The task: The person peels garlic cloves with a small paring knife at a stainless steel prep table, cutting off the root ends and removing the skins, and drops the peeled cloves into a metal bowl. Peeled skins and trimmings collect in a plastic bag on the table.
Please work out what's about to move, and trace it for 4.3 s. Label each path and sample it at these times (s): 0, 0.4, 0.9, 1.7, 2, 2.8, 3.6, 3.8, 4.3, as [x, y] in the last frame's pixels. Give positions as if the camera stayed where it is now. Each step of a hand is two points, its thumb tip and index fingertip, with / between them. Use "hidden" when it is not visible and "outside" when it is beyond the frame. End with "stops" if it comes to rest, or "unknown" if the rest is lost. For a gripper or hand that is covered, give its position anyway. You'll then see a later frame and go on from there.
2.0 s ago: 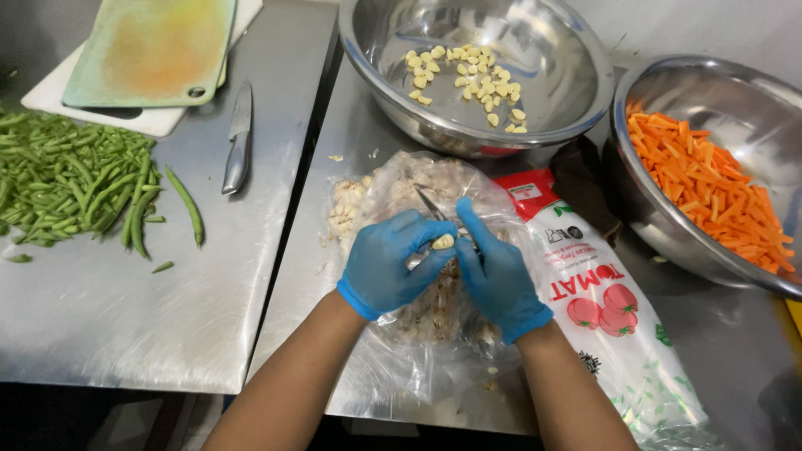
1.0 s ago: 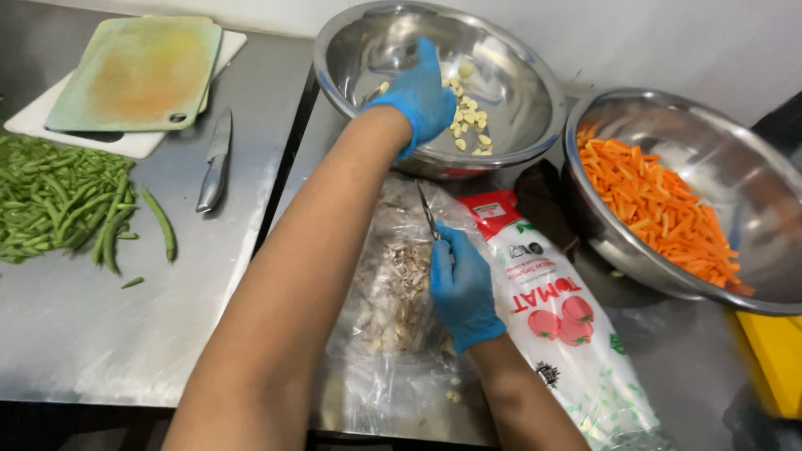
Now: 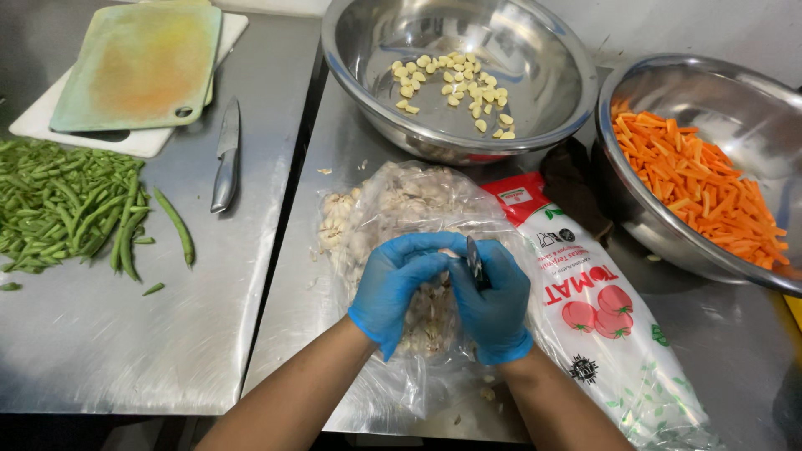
small paring knife: [476, 266] [460, 265] [443, 257] [445, 259] [453, 245] [459, 256] [434, 253] [432, 254] [441, 245]
small garlic clove: [447, 253] [438, 249] [442, 245] [443, 250] [444, 253] [440, 248] [429, 239] stops
left hand: [440, 260]/[455, 243] [430, 249]/[439, 235] [430, 261]/[434, 244] [435, 269]/[441, 258] [441, 262]/[442, 248] [436, 255]/[443, 238] [419, 250]/[426, 238] [419, 250]/[426, 241] [422, 247]/[425, 230]
right hand: [455, 263]/[459, 253] [439, 271]/[447, 241] [450, 265]/[453, 229] [450, 268]/[451, 244] [461, 256]/[449, 250] [474, 248]/[451, 262] [445, 271]/[439, 227] [444, 273]/[439, 229] [454, 264]/[439, 229]

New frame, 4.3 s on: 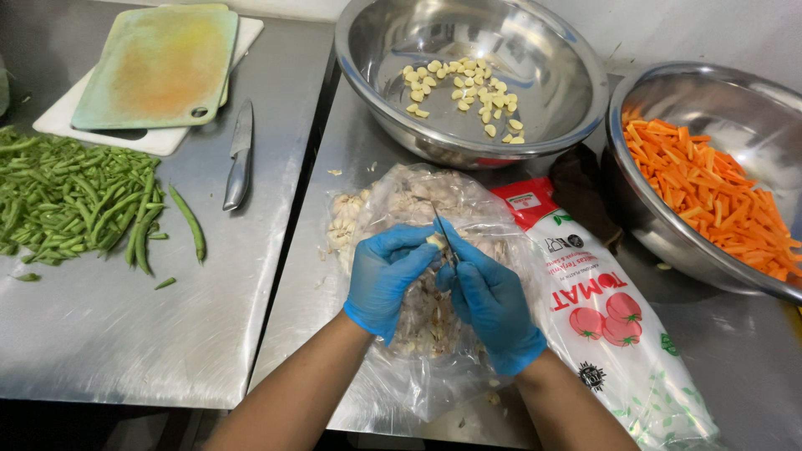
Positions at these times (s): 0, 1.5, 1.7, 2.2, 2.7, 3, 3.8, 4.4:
small paring knife: [449, 248] [441, 254] [446, 249] [444, 248] [465, 249] [453, 247] [437, 254] [466, 249]
right hand: [461, 267]/[447, 232] [450, 273]/[444, 231] [455, 269]/[447, 234] [455, 266]/[443, 235] [474, 254]/[453, 231] [462, 260]/[451, 231] [448, 270]/[445, 234] [470, 257]/[458, 223]

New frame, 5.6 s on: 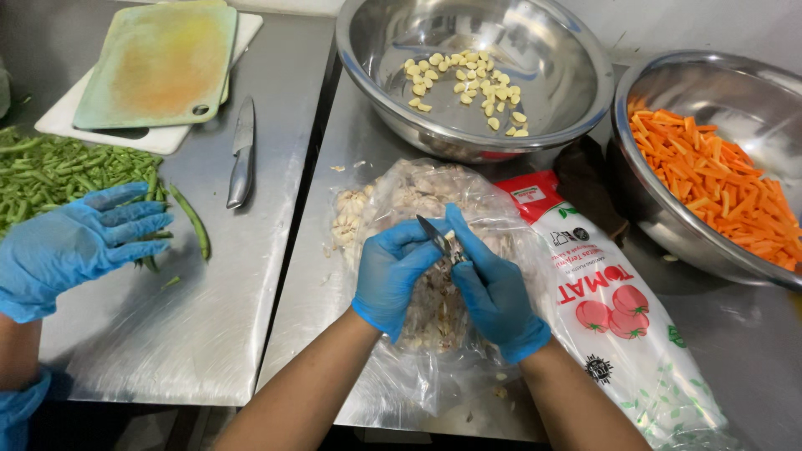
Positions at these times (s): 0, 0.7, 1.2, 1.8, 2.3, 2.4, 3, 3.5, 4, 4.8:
small paring knife: [450, 252] [477, 229] [494, 235] [481, 244] [456, 279] [473, 280] [459, 274] [483, 265] [531, 250] [517, 227]
clear plastic bag of garlic and skins: [432, 276] [432, 276] [432, 276] [427, 267] [430, 274] [434, 273] [436, 273] [435, 264] [432, 245] [440, 248]
garlic bulb: hidden hidden hidden hidden hidden hidden hidden [405, 237] [412, 220] [488, 241]
right hand: [457, 266]/[457, 215] [474, 240]/[464, 253] [473, 238]/[467, 245] [477, 252]/[474, 227] [452, 296]/[465, 300] [471, 302]/[477, 299] [466, 295]/[465, 270] [490, 281]/[465, 256] [504, 249]/[511, 214] [482, 249]/[481, 222]

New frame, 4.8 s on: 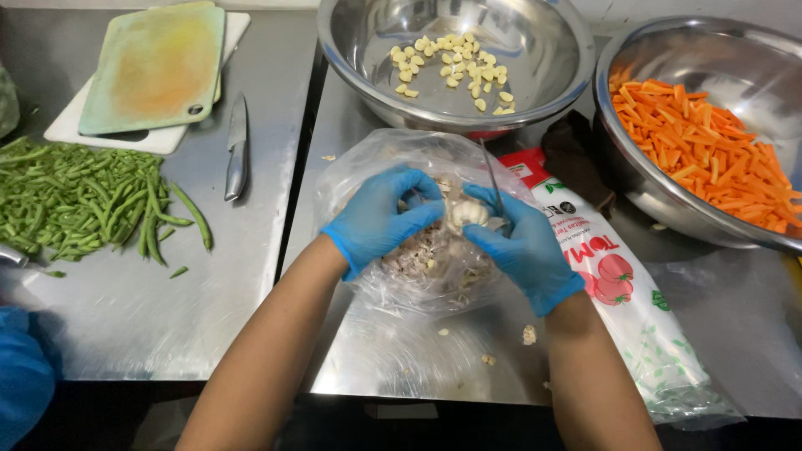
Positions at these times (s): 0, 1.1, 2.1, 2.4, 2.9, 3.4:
small paring knife: [499, 200] [452, 234] [481, 217] [490, 213] [445, 224] [439, 223]
garlic bulb: [469, 214] [420, 238] [421, 276] stops
unpeeled garlic clove: hidden hidden [435, 226] [424, 227] [411, 225] [404, 220]
left hand: [436, 212]/[435, 204] [414, 203]/[429, 203] [444, 233]/[448, 229] [430, 230]/[439, 222] [428, 221]/[435, 209] [425, 218]/[428, 213]
right hand: [466, 223]/[465, 198] [427, 248]/[430, 228] [452, 232]/[449, 221] [459, 221]/[453, 214] [439, 239]/[426, 210] [450, 231]/[449, 203]

